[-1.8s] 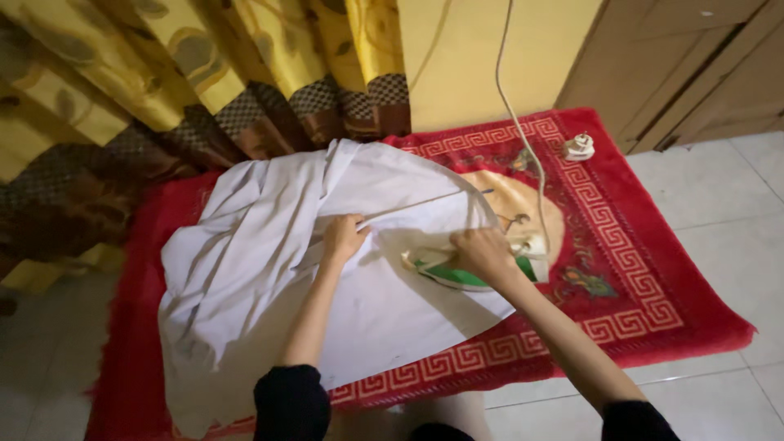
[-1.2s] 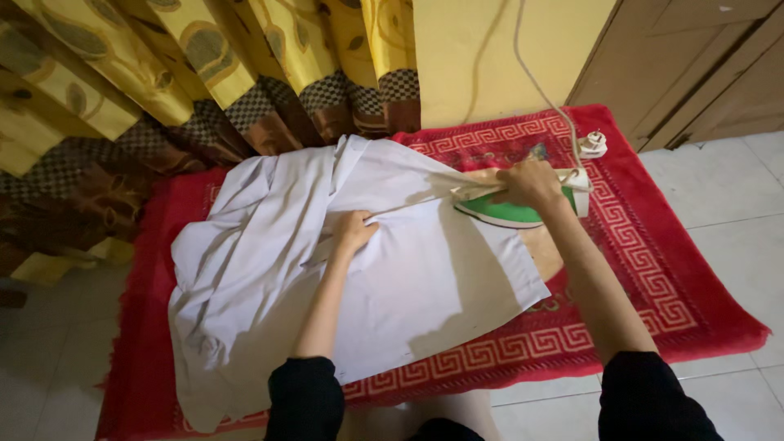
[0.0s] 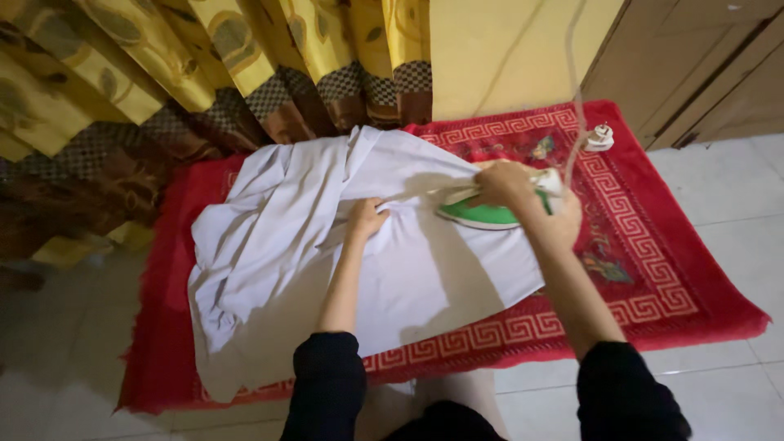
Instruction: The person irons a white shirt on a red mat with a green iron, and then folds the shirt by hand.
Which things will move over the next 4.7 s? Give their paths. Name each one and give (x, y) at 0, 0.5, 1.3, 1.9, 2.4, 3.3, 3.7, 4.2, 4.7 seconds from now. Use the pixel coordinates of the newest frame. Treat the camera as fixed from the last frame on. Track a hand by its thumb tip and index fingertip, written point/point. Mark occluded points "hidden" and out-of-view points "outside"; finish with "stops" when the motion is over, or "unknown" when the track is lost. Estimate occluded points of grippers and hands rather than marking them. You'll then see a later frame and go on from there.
green and white iron: (496, 206) (523, 274) (536, 232) (543, 236) (534, 241) (524, 227) (483, 303) (410, 238) (437, 242)
left hand: (390, 211)/(384, 206) (415, 248)/(399, 220) (475, 307)/(467, 284) (477, 307)/(463, 283) (474, 305)/(461, 282) (426, 312)/(407, 291) (405, 307)/(390, 284) (349, 315)/(312, 300) (342, 315)/(305, 302)
right hand: (469, 209)/(482, 189) (492, 274)/(510, 257) (511, 205)/(527, 196) (517, 205)/(530, 203) (517, 205)/(524, 205) (496, 202)/(511, 197) (445, 297)/(472, 281) (381, 240)/(395, 221) (403, 235)/(423, 221)

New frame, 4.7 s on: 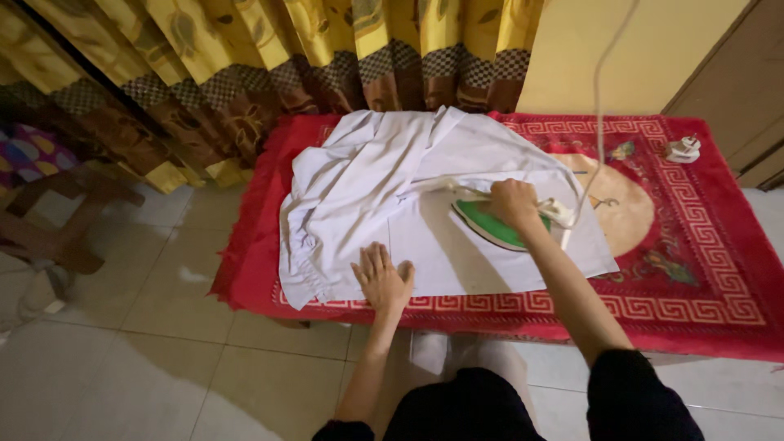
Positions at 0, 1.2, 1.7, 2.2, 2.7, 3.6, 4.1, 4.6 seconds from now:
green and white iron: (508, 220) (392, 261) (482, 255) (572, 202) (552, 267) (613, 255) (611, 244) (608, 212)
white shirt: (423, 211) (445, 212) (426, 209) (426, 209) (426, 209) (408, 208) (410, 201) (423, 199)
left hand: (408, 264)/(378, 245) (325, 222)/(315, 221) (373, 223)/(364, 202) (450, 223)/(444, 203) (453, 226)/(449, 204) (548, 168)/(563, 165) (558, 170)/(562, 169) (536, 165)/(550, 146)
right hand: (477, 208)/(499, 199) (367, 270)/(380, 250) (454, 245)/(472, 236) (540, 197)/(563, 184) (525, 267)/(539, 253) (581, 236)/(602, 233) (579, 221)/(604, 221) (583, 191)/(606, 188)

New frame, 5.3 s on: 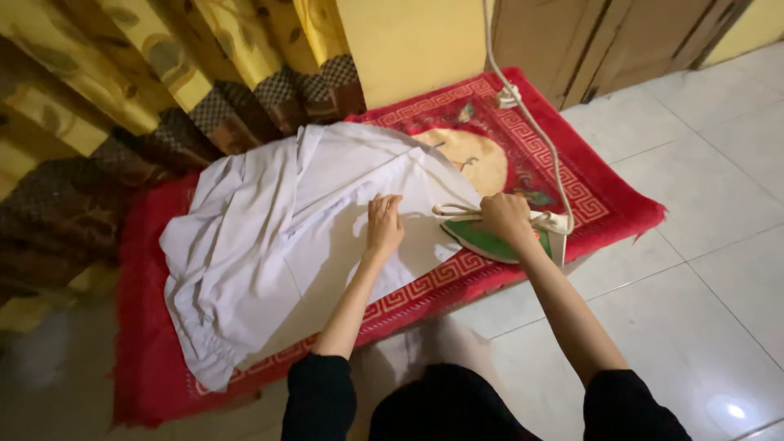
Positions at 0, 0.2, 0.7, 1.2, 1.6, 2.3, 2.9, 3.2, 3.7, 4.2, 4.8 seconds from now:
green and white iron: (502, 235) (497, 232) (485, 96) (536, 18) (513, 49) (484, 61) (495, 52) (495, 50) (492, 39) stops
white shirt: (309, 243) (309, 243) (309, 243) (309, 243) (309, 243) (309, 243) (309, 243) (309, 243) (309, 243) (309, 243) (351, 218)
left hand: (397, 217)/(400, 198) (405, 220)/(409, 198) (430, 168)/(418, 145) (487, 132)/(471, 111) (492, 126)/(470, 112) (492, 136)/(487, 131) (506, 134)/(504, 121) (501, 136)/(505, 122) (453, 174)/(455, 161) (268, 286)/(246, 277) (230, 305)/(212, 288)
right hand: (473, 230)/(492, 216) (468, 225)/(486, 211) (496, 94)/(499, 74) (544, 23)/(551, 14) (530, 49)/(533, 42) (500, 61)/(497, 53) (501, 63)/(512, 36) (497, 84)/(527, 42) (442, 142)/(454, 108) (313, 259)/(296, 238) (220, 295)/(179, 292)

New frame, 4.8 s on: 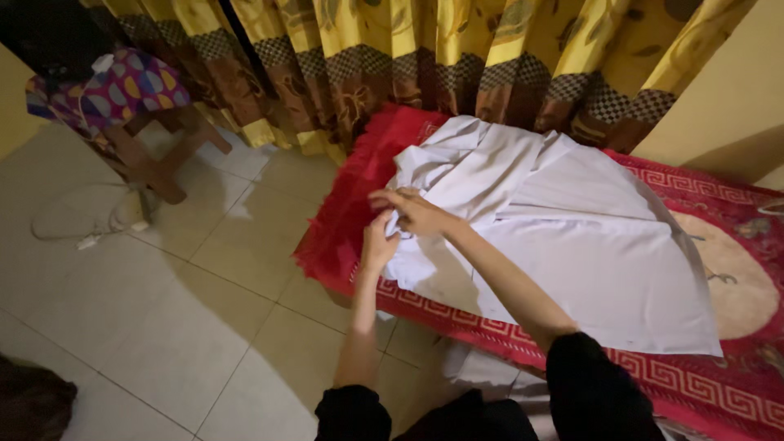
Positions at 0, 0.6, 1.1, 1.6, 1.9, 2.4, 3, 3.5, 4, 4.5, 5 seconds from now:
white shirt: (545, 233) (563, 229) (563, 221) (517, 189) (511, 162) (535, 166) (587, 305) outside (577, 331) (582, 274) (587, 240)
left hand: (397, 233)/(394, 211) (420, 218)/(403, 180) (399, 197)/(389, 181) (401, 146)/(385, 121) (373, 121)/(354, 109) (405, 81)/(403, 66) (397, 174)/(399, 164) (392, 207)/(409, 196) (432, 150)/(439, 135) (455, 142)/(471, 127) (502, 85)/(495, 87)
right hand: (403, 222)/(379, 200) (526, 163)/(525, 161) (529, 159)/(530, 146) (539, 89)/(534, 68) (553, 49)/(554, 40) (716, 98)/(703, 71) outside outside outside outside (760, 135)/(756, 143)

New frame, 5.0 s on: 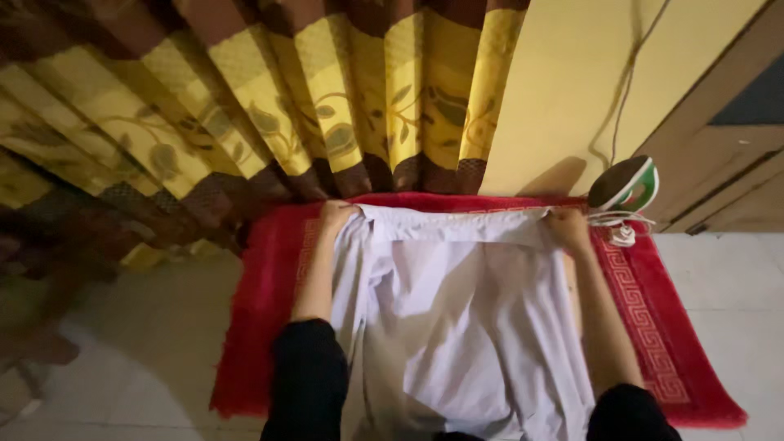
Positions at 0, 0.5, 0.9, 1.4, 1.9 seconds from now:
white shirt: (459, 318) (437, 304) (431, 310) (443, 310) (434, 313)
left hand: (362, 204)/(358, 204) (373, 211)/(362, 209) (372, 285)/(353, 270) (335, 359)/(319, 349) (330, 376)/(319, 368)
right hand: (545, 212)/(546, 215) (501, 211)/(509, 216) (442, 259)/(445, 248) (385, 317)/(371, 307) (340, 295)/(334, 285)

